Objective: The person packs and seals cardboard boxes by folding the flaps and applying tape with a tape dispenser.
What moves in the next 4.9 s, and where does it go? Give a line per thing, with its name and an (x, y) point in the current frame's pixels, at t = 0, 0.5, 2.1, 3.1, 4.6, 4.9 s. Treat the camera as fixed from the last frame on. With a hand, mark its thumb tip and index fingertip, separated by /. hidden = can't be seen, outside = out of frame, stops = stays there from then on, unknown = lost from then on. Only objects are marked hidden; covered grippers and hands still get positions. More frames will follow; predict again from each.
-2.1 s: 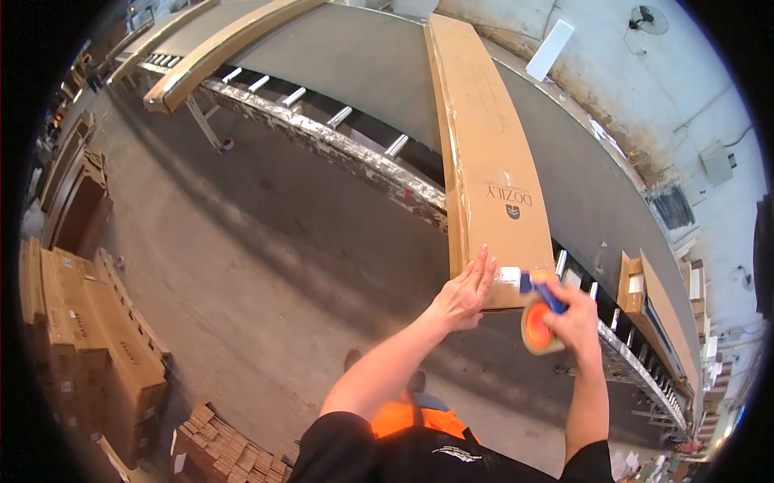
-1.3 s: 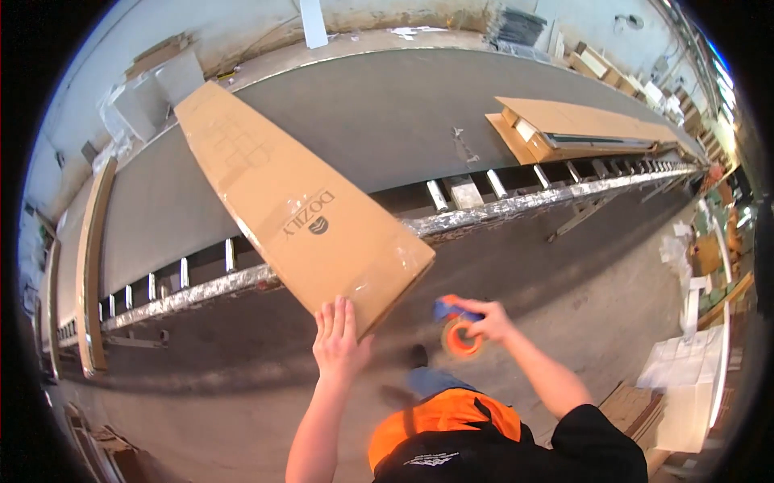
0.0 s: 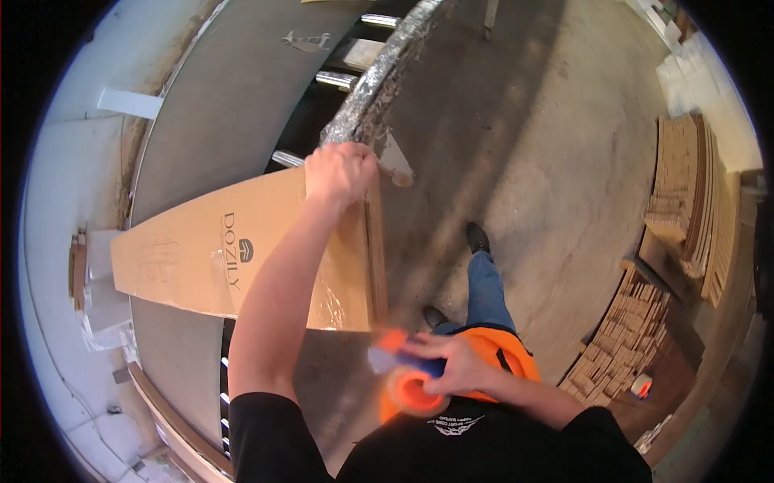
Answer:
long taped DOZILY cardboard box: (236, 251) (250, 257) (218, 275) (175, 198) (179, 252) (181, 255)
blue and orange tape dispenser: (409, 376) (415, 354) hidden (288, 92) (211, 72) (167, 137)
left hand: (369, 154)/(365, 159) (360, 158)/(352, 160) (314, 241)/(321, 260) (306, 152)/(276, 186) (152, 255)/(152, 261) (200, 354)/(192, 352)
right hand: (423, 387)/(403, 345) (423, 364)/(405, 331) (426, 332)/(409, 333) (310, 91)/(289, 75) (221, 77)/(221, 60) (172, 137)/(171, 125)

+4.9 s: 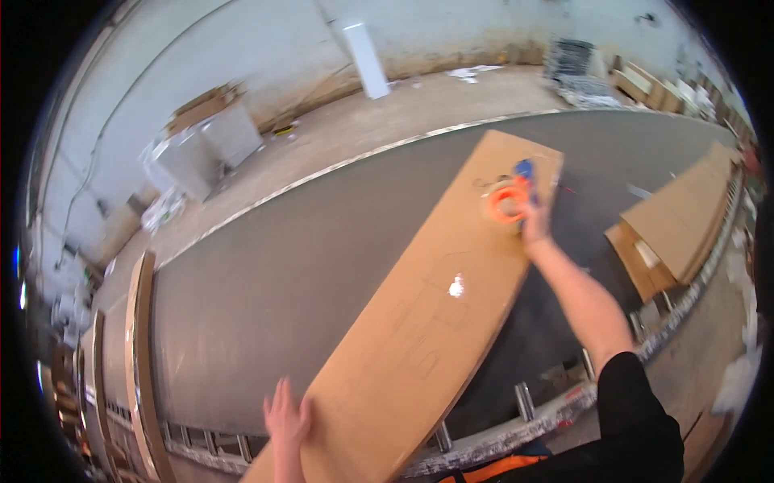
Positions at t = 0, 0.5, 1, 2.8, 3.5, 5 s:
long taped DOZILY cardboard box: (423, 320) (430, 324) (379, 456) (393, 449) (352, 407) (358, 453)
blue and orange tape dispenser: (512, 197) (377, 368) (377, 368) (377, 368) (346, 388) hidden
left hand: (309, 399)/(293, 381) (280, 466)/(278, 469) outside outside outside outside
right hand: (519, 206)/(518, 188) (409, 389)/(431, 354) (421, 416)/(455, 382) outside/(491, 480) (353, 421)/(349, 411) outside

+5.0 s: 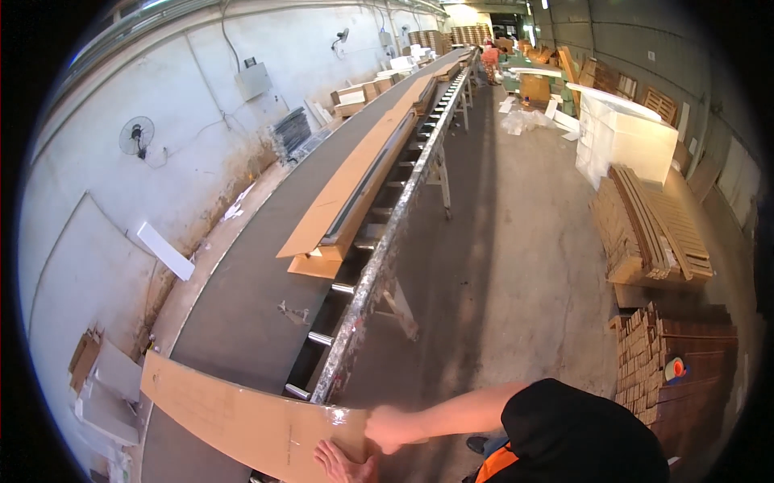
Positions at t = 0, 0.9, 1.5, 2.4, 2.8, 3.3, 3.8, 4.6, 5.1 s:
long taped DOZILY cardboard box: (248, 425) (233, 457) (244, 453) (246, 461) (257, 475) outside outside outside outside
blue and orange tape dispenser: hidden hidden (406, 446) outside outside outside outside outside outside
left hand: (374, 459)/(324, 443) outside/(315, 479) outside (313, 430)/(308, 429) (363, 468)/(366, 461) outside outside outside outside
right hand: (395, 445)/(390, 439) outside/(372, 478) (419, 438)/(395, 427) outside outside outside outside outside outside

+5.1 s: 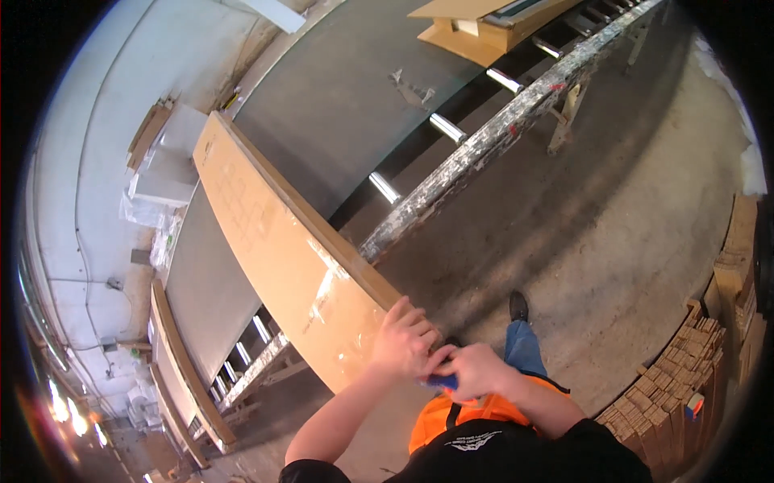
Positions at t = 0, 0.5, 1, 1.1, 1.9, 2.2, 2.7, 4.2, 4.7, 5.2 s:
long taped DOZILY cardboard box: (284, 254) (250, 251) outside stops
blue and orange tape dispenser: (443, 377) (430, 395) (524, 395) (576, 368) hidden hidden hidden hidden hidden hidden
long DOZILY cardboard box with loose flaps: (490, 24) (490, 24) (490, 24) (490, 24) outside outside outside (550, 29) (543, 29) (540, 15)
long white panel: hidden hidden hidden hidden hidden hidden hidden (566, 2) (561, 4) (583, 17)
left hand: (449, 344)/(446, 324) (364, 360)/(357, 344) (367, 320)/(354, 288) (410, 296)/(394, 268) (595, 40)/(572, 5) (571, 27)/(559, 5) (561, 24)/(561, 22) outside outside (580, 10)/outside
right hand: (456, 389)/(438, 375) (449, 393)/(441, 354) (510, 359)/(518, 309) (545, 342)/(562, 293) unknown

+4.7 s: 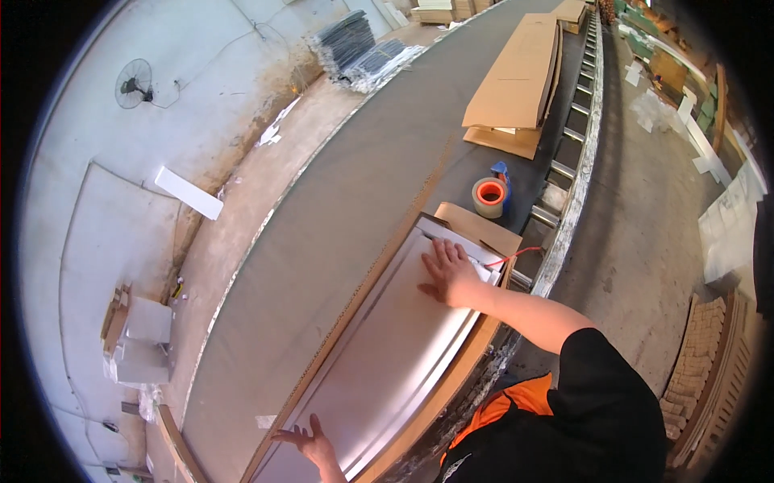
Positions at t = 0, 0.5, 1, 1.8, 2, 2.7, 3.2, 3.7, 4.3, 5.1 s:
long DOZILY cardboard box with loose flaps: (381, 356) (368, 362) (375, 371) (356, 378) (354, 379) (355, 388) (353, 394) (347, 399) (314, 430) (277, 481)
long white panel: (385, 356) (410, 380) (349, 353) (369, 373) (379, 381) (397, 409) (410, 415) (405, 425) hidden hidden
left hand: (311, 419)/(269, 437) (378, 435)/(336, 411) (314, 425)/(299, 395) (336, 439)/(322, 411) (354, 436)/(336, 412) (378, 440)/(358, 423) (374, 445)/(366, 435) (398, 453)/(365, 435) (393, 445)/(388, 432) (360, 456)/(342, 447)
right hand: (423, 288)/(428, 255) (407, 278)/(406, 254) (454, 266)/(448, 262) (444, 317)/(445, 309) (449, 317)/(446, 314) (436, 343)/(431, 334) (456, 332)/(453, 330) (441, 393)/(428, 373) (416, 403)/(404, 388) (413, 427)/(407, 410)

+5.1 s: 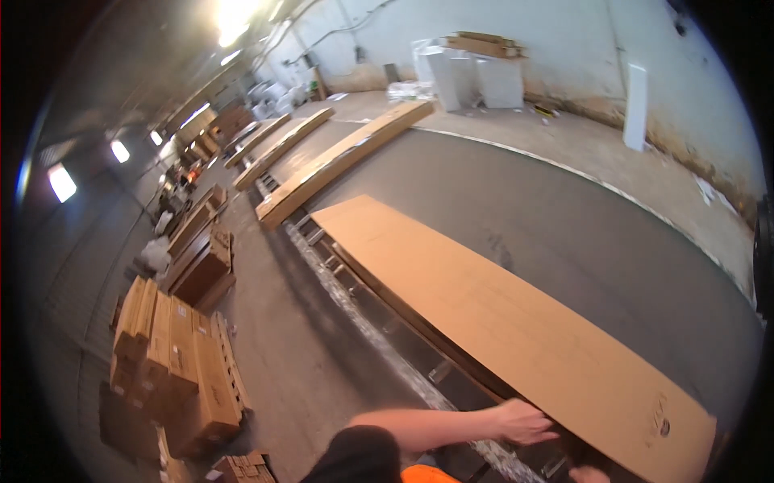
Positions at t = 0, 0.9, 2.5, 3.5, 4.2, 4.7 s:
long DOZILY cardboard box with loose flaps: (514, 326) (450, 294) (555, 357) (565, 362) (565, 378) (578, 391)
left hand: (553, 430)/(563, 408) (460, 346)/(469, 339) unknown
right hand: (556, 463)/(566, 449) (443, 377)/(457, 358) (497, 407)/(502, 400) (574, 462)/(588, 446) (558, 450)/(571, 437) (589, 452)/(598, 446)

